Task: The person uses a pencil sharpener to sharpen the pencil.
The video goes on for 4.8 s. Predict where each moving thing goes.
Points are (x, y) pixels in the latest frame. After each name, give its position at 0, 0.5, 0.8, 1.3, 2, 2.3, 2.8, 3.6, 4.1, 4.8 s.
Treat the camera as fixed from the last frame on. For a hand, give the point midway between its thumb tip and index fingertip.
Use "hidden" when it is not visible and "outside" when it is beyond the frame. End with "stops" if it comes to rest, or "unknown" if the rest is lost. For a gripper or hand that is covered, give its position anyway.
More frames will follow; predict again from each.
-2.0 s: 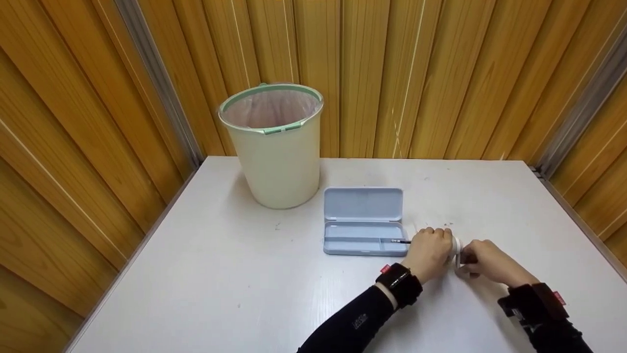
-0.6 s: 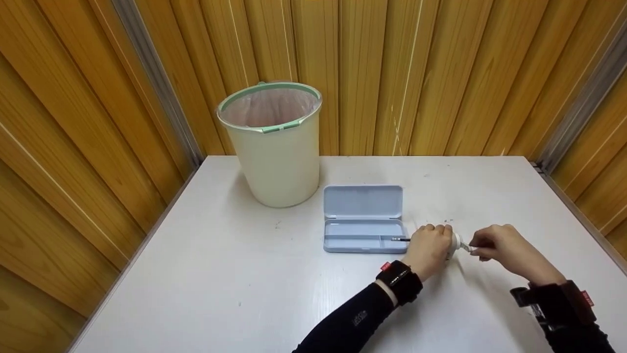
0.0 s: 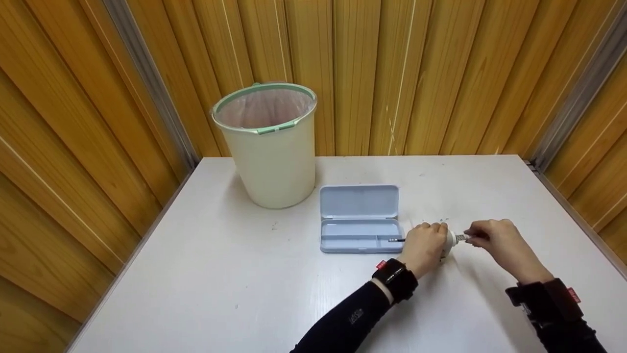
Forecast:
right hand: (471, 244) (467, 230) (458, 225) (459, 252) (467, 269) (471, 261) (470, 249) (465, 233) (461, 226) (455, 225)

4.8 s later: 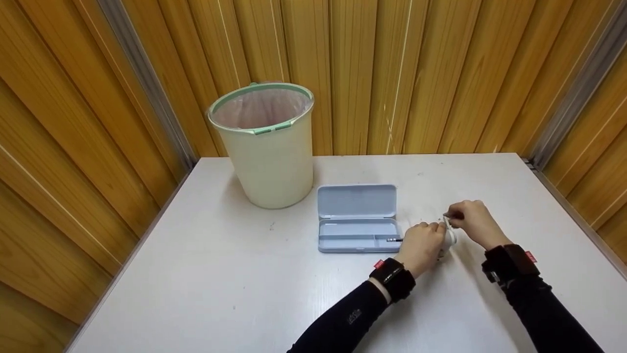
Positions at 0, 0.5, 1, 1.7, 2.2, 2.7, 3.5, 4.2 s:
right hand: (453, 224) (449, 232) (455, 251) (464, 267) (467, 247) (462, 233) (454, 222) (453, 250)

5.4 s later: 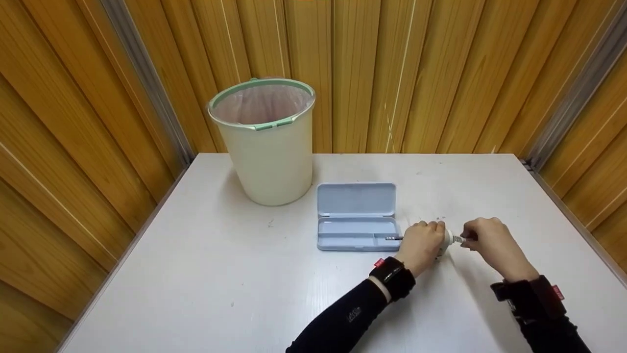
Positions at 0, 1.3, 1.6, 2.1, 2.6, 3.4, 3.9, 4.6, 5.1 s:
right hand: (466, 248) (451, 226) (454, 234) (453, 255) (458, 266) (467, 251) (463, 234) (453, 223) (449, 238)

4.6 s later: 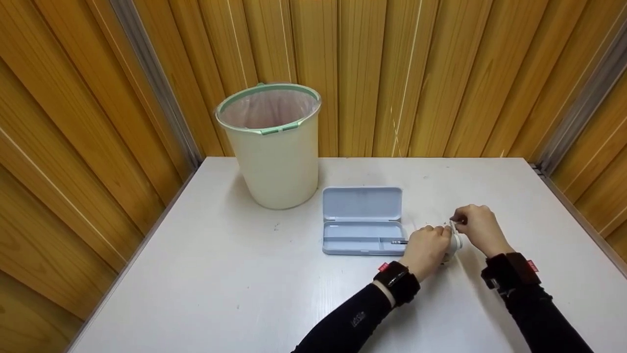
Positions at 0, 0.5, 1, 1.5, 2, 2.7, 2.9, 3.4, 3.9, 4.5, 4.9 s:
white hand-crank pencil sharpener: (443, 245) (443, 246) (444, 246) (443, 245) (443, 245) (436, 248) (434, 248) (433, 249) (432, 248) (430, 244) (440, 239)
dark pencil: (405, 241) (404, 242) (405, 242) (405, 242) (403, 241) (414, 240) (411, 241) (411, 241) (407, 242) (402, 237) (392, 233)
left hand: (450, 242) (449, 241) (449, 240) (449, 241) (452, 244) (424, 241) (419, 248) (416, 247) (413, 249) (407, 245) (393, 243)
right hand: (460, 227) (456, 243) unknown

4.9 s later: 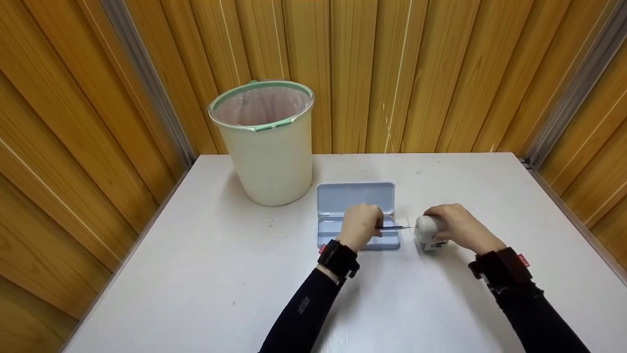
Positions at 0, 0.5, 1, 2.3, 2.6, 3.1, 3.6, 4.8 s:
white hand-crank pencil sharpener: (431, 232) (442, 229) (442, 226) (439, 227) (445, 225) (445, 225) (445, 225) (439, 227)
dark pencil: (385, 227) (361, 224) (352, 220) (349, 225) (348, 230) hidden hidden hidden
light blue pencil case: (358, 216) (358, 216) (358, 216) (358, 216) (358, 216) (357, 217) (348, 217) (345, 217)
left hand: (386, 236) (363, 233) (355, 230) (348, 228) (349, 227) (332, 241) (326, 243) (372, 226)
right hand: (434, 232) (447, 226) (446, 224) (437, 224) (406, 219) (394, 231) (382, 237) (441, 224)

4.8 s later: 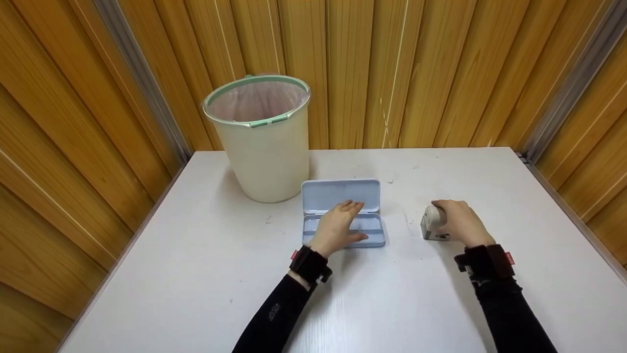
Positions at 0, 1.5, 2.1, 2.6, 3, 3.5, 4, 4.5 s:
white hand-crank pencil sharpener: (437, 223) (397, 218) (406, 226) (406, 220) (389, 211) (380, 208) stops
left hand: (369, 223) (396, 227) (402, 235) (393, 221) (390, 216) (381, 213) stops
right hand: (439, 219) (411, 205) (410, 233) (408, 224) (394, 212) stops

